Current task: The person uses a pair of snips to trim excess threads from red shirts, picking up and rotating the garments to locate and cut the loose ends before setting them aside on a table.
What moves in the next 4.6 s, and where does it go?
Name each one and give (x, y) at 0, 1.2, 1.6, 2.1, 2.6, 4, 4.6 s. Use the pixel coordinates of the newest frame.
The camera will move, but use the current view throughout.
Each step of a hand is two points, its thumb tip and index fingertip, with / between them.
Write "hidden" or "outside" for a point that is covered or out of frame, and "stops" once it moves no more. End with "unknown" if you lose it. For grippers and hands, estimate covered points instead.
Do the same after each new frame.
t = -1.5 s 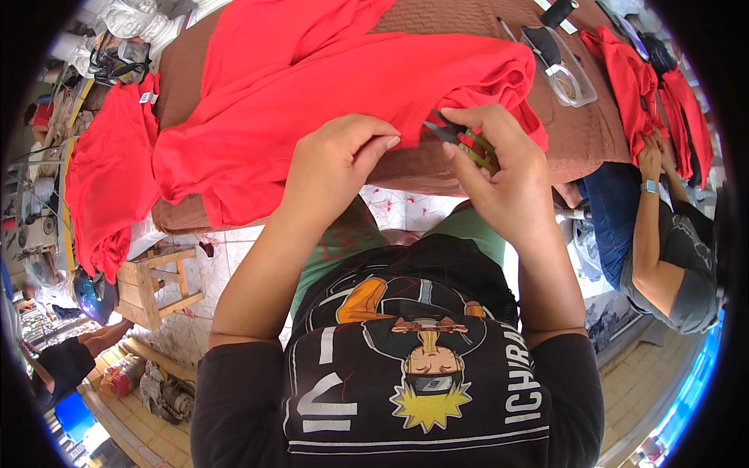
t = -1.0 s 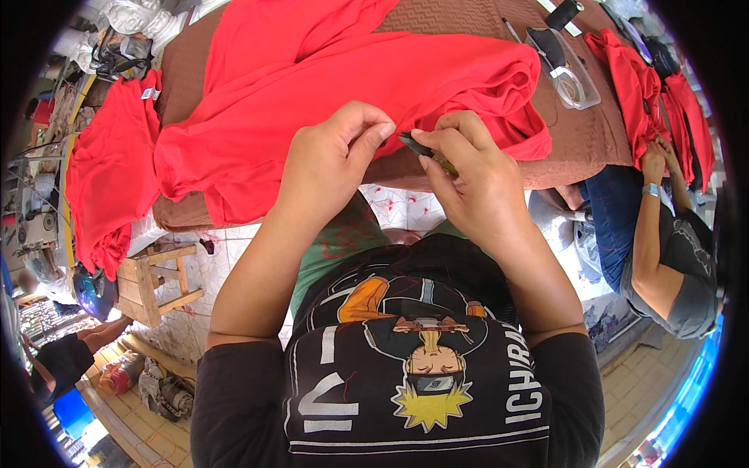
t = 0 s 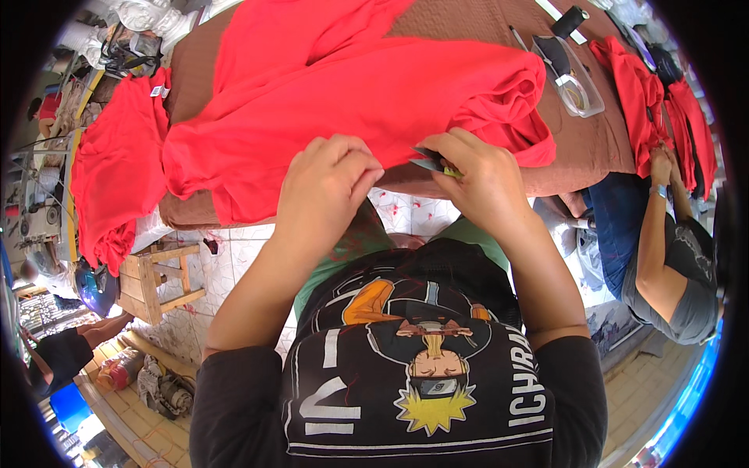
yellow-handled thread snips: (438, 164) (399, 186) (408, 181) (640, 61) (599, 104) (532, 114) hidden
red shirt: (357, 108) (342, 122) (342, 120) (349, 109) (364, 93) (345, 103) (329, 66)
left hand: (372, 181)/(367, 167) (374, 210)/(376, 198) (364, 220)/(344, 227) (372, 181)/(384, 160) (288, 28)/(287, 9) (427, 107)/(431, 92) unknown
right hand: (433, 173)/(428, 147) (405, 195)/(401, 177) (411, 184)/(409, 170) (622, 76)/(612, 42) (586, 102)/(582, 84) (513, 97)/(516, 88) (569, 441)/(563, 438)

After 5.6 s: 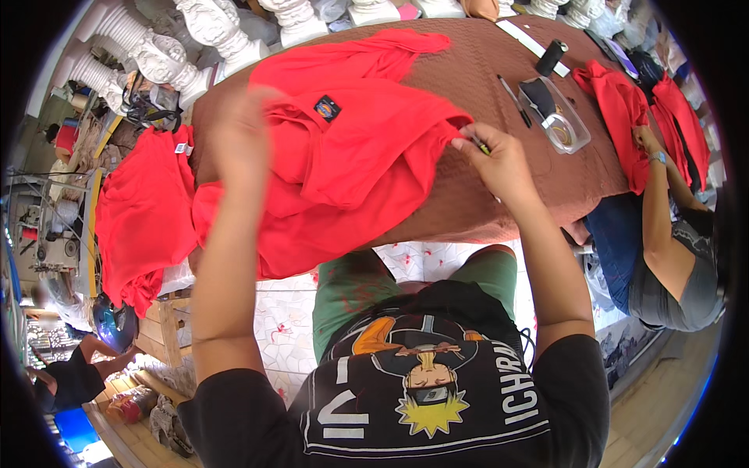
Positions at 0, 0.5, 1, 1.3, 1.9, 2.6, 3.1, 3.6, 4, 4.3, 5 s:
yellow-handled thread snips: (480, 144) (500, 172) (488, 204) (490, 196) (585, 119) (491, 132) (537, 110) hidden hidden hidden (525, 163)
red shirt: (334, 170) (353, 175) (360, 193) (348, 193) (345, 148) (362, 157) (371, 122) (387, 107) (454, 27) (427, 93) (379, 126)
left hand: (260, 115)/(270, 104) (433, 157)/(450, 132) (429, 236)/(439, 232) (420, 228)/(428, 213) (152, 98)/(185, 79) (285, 143)/(279, 137) (225, 83)/(278, 74) (161, 42)/(193, 17) (113, 62)/(140, 48) (140, 37)/(164, 40) (230, 190)/(242, 183)
right hand: (457, 145)/(461, 134) (476, 171)/(479, 152) (475, 202)/(477, 184) (478, 198)/(476, 179) (545, 121)/(548, 123) (472, 135)/(476, 145) (525, 78)/(528, 95) (611, 67)/(613, 98) unknown

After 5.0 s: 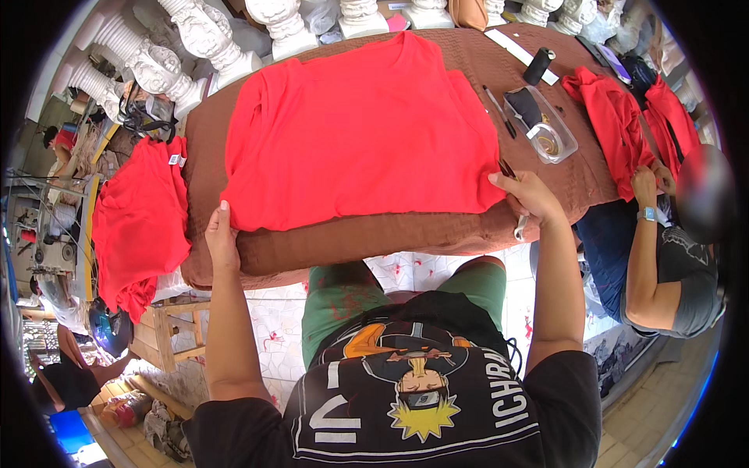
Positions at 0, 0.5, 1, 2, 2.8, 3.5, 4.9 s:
yellow-handled thread snips: (509, 174) (555, 194) (527, 162) (176, 49) (579, 172) (494, 185) (505, 179)
red shirt: (363, 140) (360, 149) (344, 149) (147, 207) stops
red shirt: (333, 98) (333, 98) (333, 98) (333, 98) (322, 92) (427, 132) (362, 149)
left hand: (222, 201)/(233, 193) (218, 204)/(225, 194) (236, 184)/(237, 187) (70, 308)/(70, 294) (259, 84)/(259, 79) (379, 173)/(369, 161) unknown
right hand: (493, 179)/(504, 192) (530, 199)/(530, 193) (508, 175)/(518, 174) (164, 109)/(164, 94) (553, 183)/(530, 165) (482, 199)/(476, 178) (461, 195)/(463, 172)

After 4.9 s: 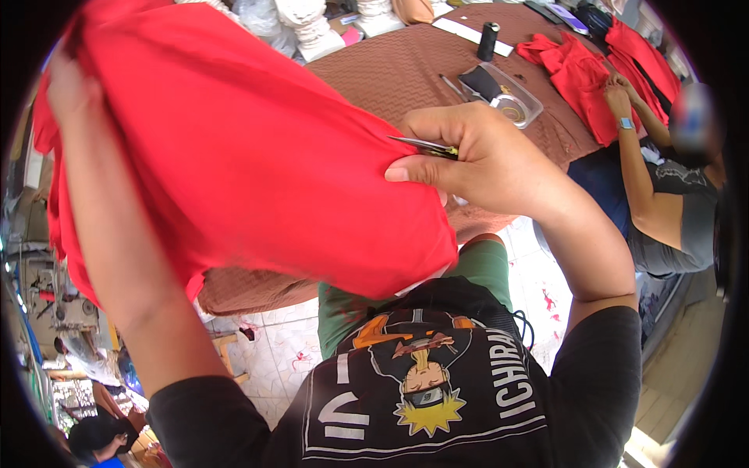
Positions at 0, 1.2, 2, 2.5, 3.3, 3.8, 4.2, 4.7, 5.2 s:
yellow-handled thread snips: (433, 147) (483, 150) (485, 157) (487, 161) (450, 198) (451, 212) (443, 189) (430, 203) (427, 203)
red shirt: (258, 152) (359, 175) (362, 165) (358, 173) (341, 177) (344, 180) stops
left hand: (90, 25)/(102, 18) (524, 282)/(534, 247) (432, 175)/(428, 166) (434, 190)/(430, 187) (386, 203)/(399, 192) (401, 220)/(407, 209) (404, 214)/(394, 198) (402, 208)/(398, 201) (391, 197)/(390, 197)
right hand: (394, 172)/(398, 153) (469, 168)/(473, 163) (465, 162)/(478, 141) (467, 165)/(479, 145) (435, 204)/(435, 191) (438, 222)/(439, 205) (430, 197)/(430, 178) (420, 206)/(417, 195) (420, 208)/(415, 197)

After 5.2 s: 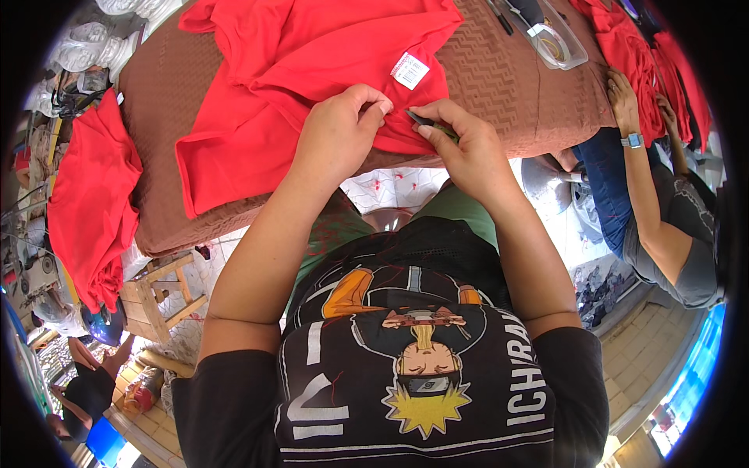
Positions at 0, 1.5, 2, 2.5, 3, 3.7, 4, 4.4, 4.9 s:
yellow-handled thread snips: (433, 124) (467, 134) (526, 128) (525, 123) (545, 140) (462, 130) (435, 163) stops
red shirt: (322, 82) (317, 54) (328, 44) (326, 75) (338, 68) (306, 66) (303, 80) stops
left hand: (383, 107)/(380, 106) (356, 119)/(362, 88) (344, 175)/(335, 154) (333, 244)/(335, 223) (277, 76)/(287, 48) (401, 117)/(407, 86) (400, 142)/(406, 102) (401, 122)/(400, 112) (334, 83)/(353, 121)
right hand: (422, 129)/(417, 113) (448, 127)/(452, 115) (500, 109)/(501, 107) (497, 108)/(497, 106) (526, 113)/(516, 112) (442, 132)/(441, 113) (425, 172)/(421, 147) (421, 167)/(422, 145) (421, 165)/(422, 144)

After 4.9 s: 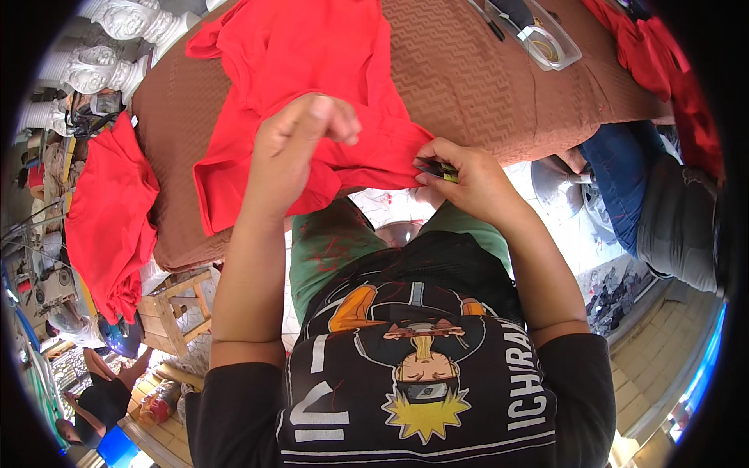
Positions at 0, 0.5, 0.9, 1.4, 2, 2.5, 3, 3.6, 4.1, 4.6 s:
yellow-handled thread snips: (439, 170) (440, 171) (434, 148) (410, 143) (429, 130) (429, 135) (429, 137) (413, 139) (405, 136) (432, 104)
left hand: (329, 107)/(351, 141) (376, 132)/(374, 125) (376, 130)/(376, 125) (380, 128)/(380, 126) (371, 137)/(377, 150) (387, 137)/(387, 128) (373, 124)/(374, 117) (377, 129)/(378, 121) (379, 127)/(378, 122) (299, 150)/(317, 159)
right hand: (423, 177)/(423, 157) (424, 180)/(423, 158) (417, 160)/(422, 139) (410, 148)/(410, 136) (416, 134)/(419, 116) (422, 139)/(422, 124) (420, 141)/(421, 124) (413, 142)/(410, 133) (407, 142)/(405, 132) (419, 113)/(422, 94)

